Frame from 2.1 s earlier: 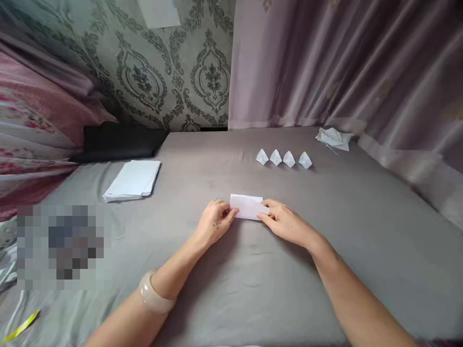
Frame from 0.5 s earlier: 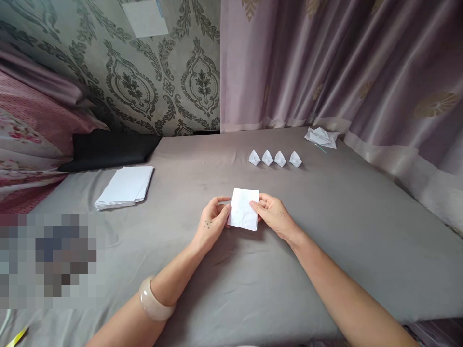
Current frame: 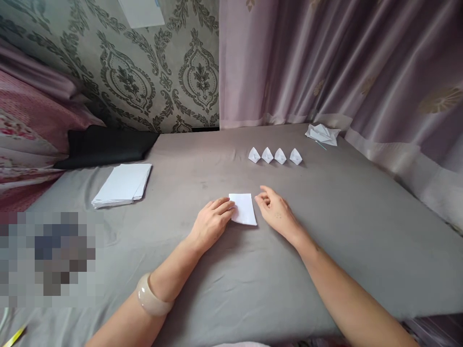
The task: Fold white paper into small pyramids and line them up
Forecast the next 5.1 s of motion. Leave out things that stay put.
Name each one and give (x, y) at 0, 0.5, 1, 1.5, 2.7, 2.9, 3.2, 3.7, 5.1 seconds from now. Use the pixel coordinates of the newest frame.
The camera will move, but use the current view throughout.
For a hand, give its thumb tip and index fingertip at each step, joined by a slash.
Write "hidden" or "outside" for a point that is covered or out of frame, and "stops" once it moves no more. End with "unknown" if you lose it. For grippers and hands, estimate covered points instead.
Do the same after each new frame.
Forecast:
left hand: (229, 214)/(238, 213) (232, 216)/(240, 215) (233, 209)/(231, 216) (232, 206)/(231, 214) (233, 203)/(229, 213) (234, 203)/(229, 213) (233, 203)/(230, 207) (235, 220)/(239, 217) (235, 210)/(236, 210)
right hand: (258, 198)/(255, 190) (244, 226)/(239, 217) (248, 206)/(250, 217) (250, 204)/(252, 213) (249, 203)/(252, 207) (250, 204)/(252, 207) (251, 204)/(257, 206) (256, 205)/(251, 206) (250, 210)/(254, 199)

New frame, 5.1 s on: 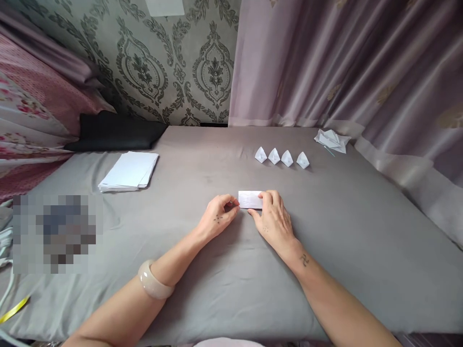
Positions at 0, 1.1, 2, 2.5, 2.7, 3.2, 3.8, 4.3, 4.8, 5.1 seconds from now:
white paper sheet being folded: (250, 200) (238, 191) (236, 194) (237, 195) (238, 195) (238, 194) (240, 195) (239, 195) (239, 194) (235, 196)
left hand: (238, 207)/(239, 208) (231, 210)/(244, 202) (230, 204)/(232, 206) (230, 202)/(231, 204) (231, 201)/(230, 204) (232, 201)/(229, 205) (232, 201)/(240, 203) (228, 201)/(229, 194) (225, 194)/(225, 195) (220, 200)/(226, 190)
right hand: (253, 209)/(258, 198) (250, 205)/(241, 196) (245, 205)/(243, 209) (247, 203)/(247, 209) (248, 204)/(247, 208) (247, 204)/(247, 209) (253, 205)/(255, 209) (228, 220)/(229, 205) (228, 219)/(235, 207) (233, 216)/(239, 205)

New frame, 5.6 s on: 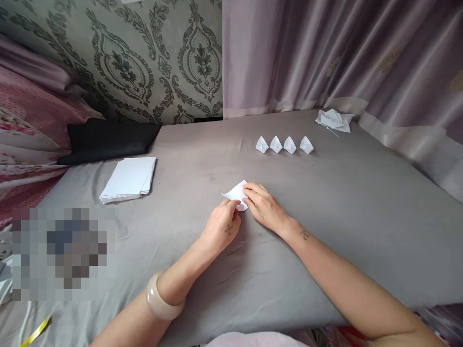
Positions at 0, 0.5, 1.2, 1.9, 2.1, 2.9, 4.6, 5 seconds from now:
left hand: (232, 215)/(243, 208) (241, 208)/(244, 209) (238, 200)/(237, 204) (238, 200)/(236, 204) (236, 200)/(231, 204) (233, 198)/(234, 196) (235, 199)/(231, 194) (237, 200)/(231, 194)
right hand: (246, 198)/(240, 197) (258, 208)/(245, 210) (264, 209)/(246, 212) (262, 209)/(243, 210) (259, 208)/(244, 211) (257, 205)/(244, 212) (256, 205)/(245, 211) (256, 197)/(243, 197)

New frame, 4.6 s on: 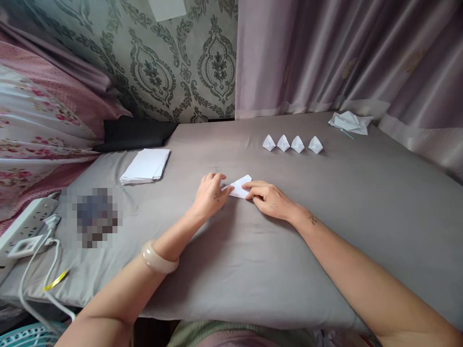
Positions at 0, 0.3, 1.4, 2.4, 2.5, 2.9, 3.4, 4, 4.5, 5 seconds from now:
white paper sheet being folded: (240, 187) (240, 188) (252, 193) (249, 193) stops
left hand: (235, 189)/(232, 185) (238, 192)/(233, 187) (246, 197)/(247, 198) (248, 198)/(245, 187) (248, 197)/(244, 190) (241, 190)/(242, 193) (239, 191)/(241, 195) (234, 196)/(239, 201) (227, 202)/(228, 206) (241, 205)/(235, 209)
right hand: (256, 198)/(245, 203) (256, 190)/(243, 189) (258, 190)/(255, 180) (254, 192)/(252, 188) (254, 191)/(252, 188) (250, 191)/(245, 192) (255, 191)/(248, 193) (263, 194)/(255, 197) (263, 193)/(253, 190) (254, 200)/(252, 196)

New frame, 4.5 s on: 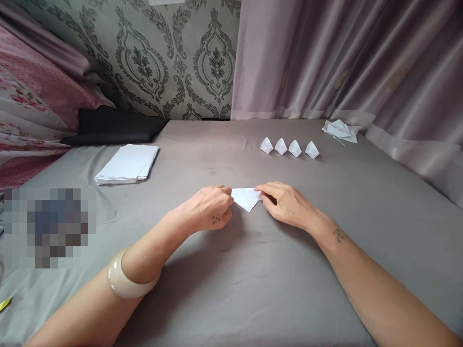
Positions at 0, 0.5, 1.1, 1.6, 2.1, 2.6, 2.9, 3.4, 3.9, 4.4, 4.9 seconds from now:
left hand: (226, 207)/(226, 212) (240, 210)/(233, 214) (241, 199)/(237, 190) (241, 201)/(242, 192) (249, 197)/(245, 200) (239, 192)/(236, 200) (238, 197)/(237, 202) (235, 195)/(231, 199) (234, 193)/(227, 197) stops
right hand: (264, 197)/(253, 194) (255, 205)/(251, 200) (264, 195)/(259, 183) (263, 200)/(258, 178) (260, 197)/(256, 197) (260, 192)/(258, 201) (261, 198)/(258, 204) (260, 194)/(258, 202) (260, 195)/(262, 202) stops

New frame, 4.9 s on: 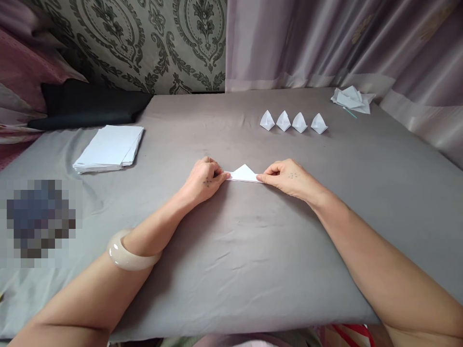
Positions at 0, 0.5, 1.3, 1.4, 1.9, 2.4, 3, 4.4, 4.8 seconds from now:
white paper sheet being folded: (243, 173) (243, 174) (244, 175) (244, 174) (243, 173) (244, 175) (249, 173) (254, 182) (259, 183)
left hand: (229, 174)/(223, 181) (229, 175)/(222, 181) (227, 176)/(222, 179) (226, 176)/(224, 172) (231, 192)/(234, 195) (222, 197)/(225, 201) (238, 179)/(234, 181) (249, 171)/(254, 173) (251, 172)/(258, 173)
right hand: (257, 177)/(265, 184) (258, 178)/(265, 185) (261, 178)/(268, 182) (261, 178)/(266, 177) (246, 190)/(238, 177) (253, 190)/(252, 183) (275, 172)/(265, 170) (257, 174)/(255, 179) (257, 171)/(257, 178)

